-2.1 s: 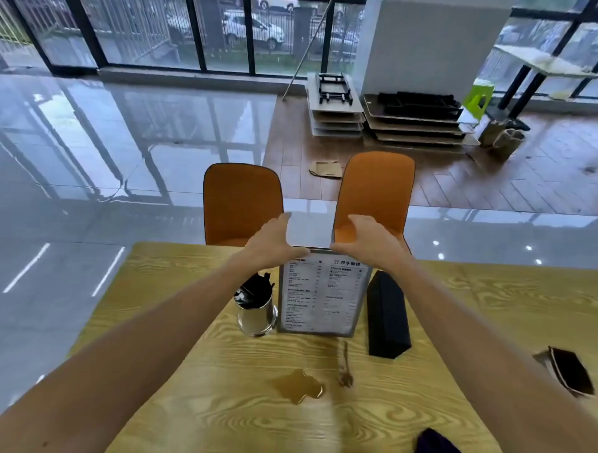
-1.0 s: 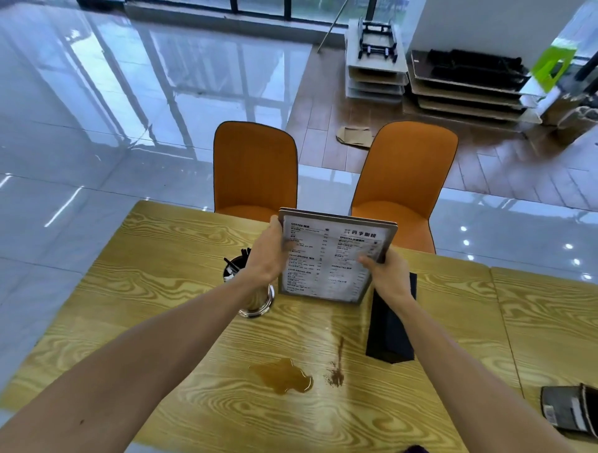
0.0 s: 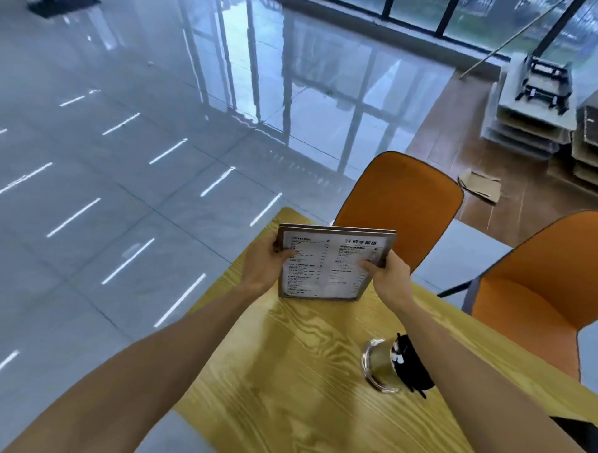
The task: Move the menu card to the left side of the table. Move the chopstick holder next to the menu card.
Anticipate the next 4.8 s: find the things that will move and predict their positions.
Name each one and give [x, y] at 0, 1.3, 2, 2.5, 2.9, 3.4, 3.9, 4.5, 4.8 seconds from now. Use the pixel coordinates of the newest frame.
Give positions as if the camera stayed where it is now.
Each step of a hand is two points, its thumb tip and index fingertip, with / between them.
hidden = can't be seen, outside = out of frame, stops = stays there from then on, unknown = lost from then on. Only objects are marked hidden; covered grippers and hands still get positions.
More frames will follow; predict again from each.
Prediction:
framed menu card: [330, 262] [269, 225] stops
metal chopstick holder with black chopsticks: [394, 364] [394, 364] [394, 364] [391, 354] [326, 322] [235, 305] [202, 301] stops
left hand: [293, 252]/[295, 242] [266, 252]/[239, 235] [391, 375]/[382, 324] [403, 387]/[382, 338] [332, 350]/[312, 307] [231, 329]/[211, 294] [194, 322]/[175, 291] [250, 347]/[232, 329] [340, 373]/[319, 340]
right hand: [364, 262]/[368, 254] [321, 233]/[333, 215] [453, 354]/[467, 323] [397, 387]/[411, 342] [325, 352]/[337, 308] [219, 336]/[234, 288] [185, 328]/[195, 285] [265, 333]/[275, 300] [346, 370]/[355, 337]

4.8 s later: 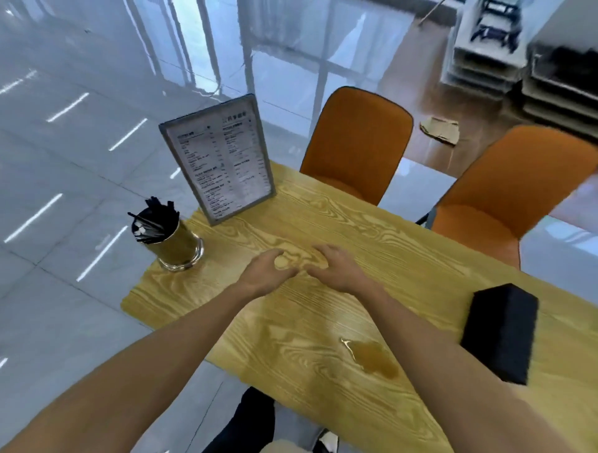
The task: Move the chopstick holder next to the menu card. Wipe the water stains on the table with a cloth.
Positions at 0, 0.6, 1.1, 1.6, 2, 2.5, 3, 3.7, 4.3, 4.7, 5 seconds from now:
purple cloth: hidden outside outside outside [409, 449] [392, 435] [388, 425] [378, 404] [369, 348] [376, 319] [380, 299]
left hand: [300, 267]/[282, 250] [456, 389]/[428, 347] outside/[475, 441] outside/[432, 444] [387, 409]/[387, 404] [364, 415]/[365, 392] [336, 422]/[344, 418] [359, 422]/[341, 393] [350, 362]/[339, 328] [356, 331]/[355, 299] [361, 312]/[363, 282]
right hand: [306, 268]/[314, 244] [452, 386]/[458, 354] outside [463, 452]/[440, 449] [421, 417]/[416, 424] [420, 429]/[425, 435] [385, 446]/[387, 422] [377, 440]/[384, 405] [372, 378]/[373, 348] [376, 345]/[373, 319] [385, 328]/[376, 303]

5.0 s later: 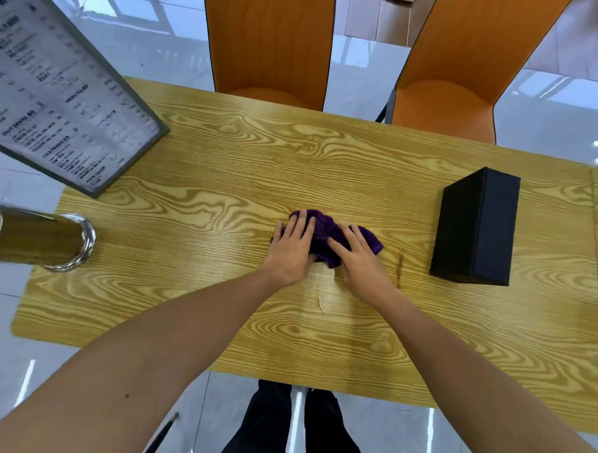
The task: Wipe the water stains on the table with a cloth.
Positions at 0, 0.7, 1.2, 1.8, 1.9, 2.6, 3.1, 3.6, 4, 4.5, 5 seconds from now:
purple cloth: [325, 236] [326, 238] [318, 310] [328, 252] [335, 236] [309, 174] [212, 215] [289, 193] [322, 219] [324, 286] [343, 293]
left hand: [315, 252]/[310, 216] [312, 251]/[312, 220] [295, 340]/[286, 305] [312, 270]/[304, 236] [319, 254]/[311, 219] [302, 194]/[285, 167] [216, 241]/[188, 224] [281, 218]/[266, 187] [309, 240]/[304, 209] [313, 310]/[310, 277] [336, 306]/[330, 305]
right hand: [345, 263]/[330, 236] [348, 270]/[335, 240] [332, 353]/[331, 316] [337, 270]/[350, 251] [343, 255]/[356, 233] [321, 185]/[325, 159] [230, 223]/[220, 198] [298, 207]/[301, 181] [330, 235]/[335, 214] [336, 310]/[338, 287] [364, 297]/[365, 291]

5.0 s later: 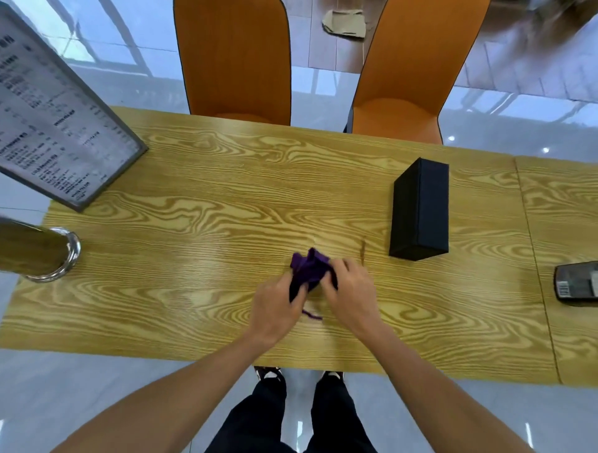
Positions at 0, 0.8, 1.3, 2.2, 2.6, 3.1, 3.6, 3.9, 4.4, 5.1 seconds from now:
purple cloth: [310, 272] [354, 221] [356, 252] [361, 337] [357, 302] [348, 277] [358, 327] [358, 353] [353, 371] [349, 302]
left hand: [305, 283]/[300, 284] [347, 232]/[346, 221] [345, 254]/[347, 249] [349, 333]/[354, 334] [341, 290]/[340, 299] [333, 277]/[329, 266] [343, 318]/[343, 311] [343, 338]/[346, 329] [336, 362]/[349, 360] [340, 298]/[334, 289]
right hand: [328, 272]/[330, 269] [370, 239]/[364, 224] [369, 258]/[362, 246] [372, 323]/[362, 331] [368, 281]/[362, 291] [366, 267]/[361, 263] [377, 317]/[368, 308] [374, 343]/[362, 333] [370, 363]/[355, 361] [359, 296]/[352, 287]

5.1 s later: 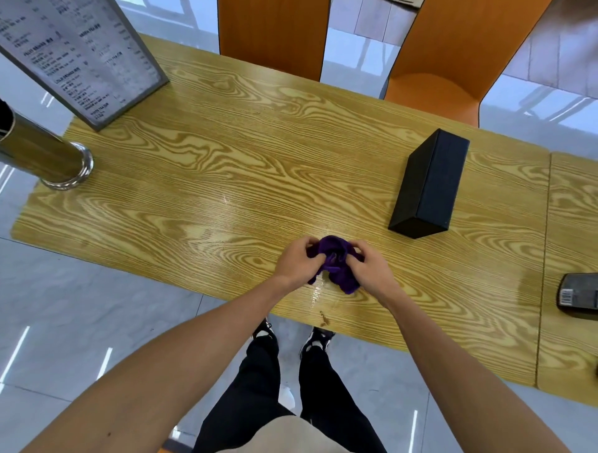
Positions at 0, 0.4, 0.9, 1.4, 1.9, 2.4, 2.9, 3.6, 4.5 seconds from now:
purple cloth: [335, 261] [315, 296] [341, 314] [376, 310] [314, 241] [347, 284] [361, 284] [337, 254] [353, 265]
left hand: [325, 254]/[323, 246] [310, 308]/[306, 298] [338, 322]/[338, 317] [378, 320]/[374, 315] [305, 247]/[302, 238] [339, 298]/[344, 298] [355, 295]/[356, 291] [323, 262]/[328, 252] [343, 269]/[340, 263]
right hand: [346, 256]/[341, 248] [334, 288]/[319, 274] [350, 302]/[335, 290] [385, 292]/[371, 284] [332, 226]/[315, 216] [355, 269]/[343, 262] [367, 262]/[358, 265] [347, 236]/[338, 232] [356, 229]/[350, 234]

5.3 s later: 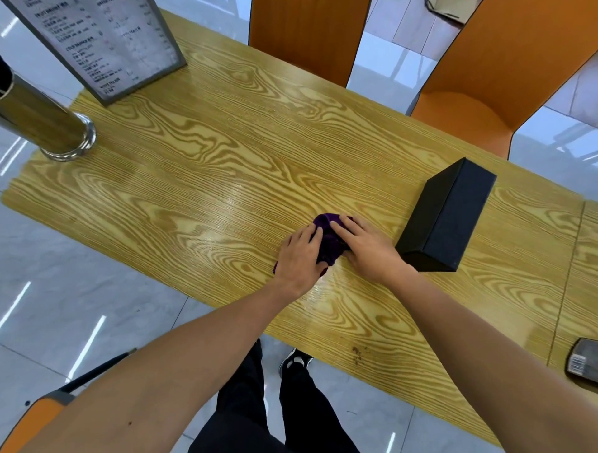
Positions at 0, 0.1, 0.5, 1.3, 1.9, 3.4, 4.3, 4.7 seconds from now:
purple cloth: [327, 239] [329, 240] [339, 281] [343, 280] [353, 312] [386, 365] [394, 397] [383, 383]
left hand: [325, 260]/[318, 225] [322, 258]/[321, 230] [330, 296]/[334, 272] [334, 288]/[339, 270] [332, 314]/[342, 298] [353, 355]/[368, 342] [363, 341]/[368, 329] [294, 262]/[295, 239]
right hand: [342, 248]/[334, 218] [347, 248]/[335, 221] [355, 291]/[347, 267] [355, 281]/[347, 260] [371, 311]/[361, 292] [370, 363]/[399, 327] [368, 340]/[378, 307] [312, 273]/[318, 242]

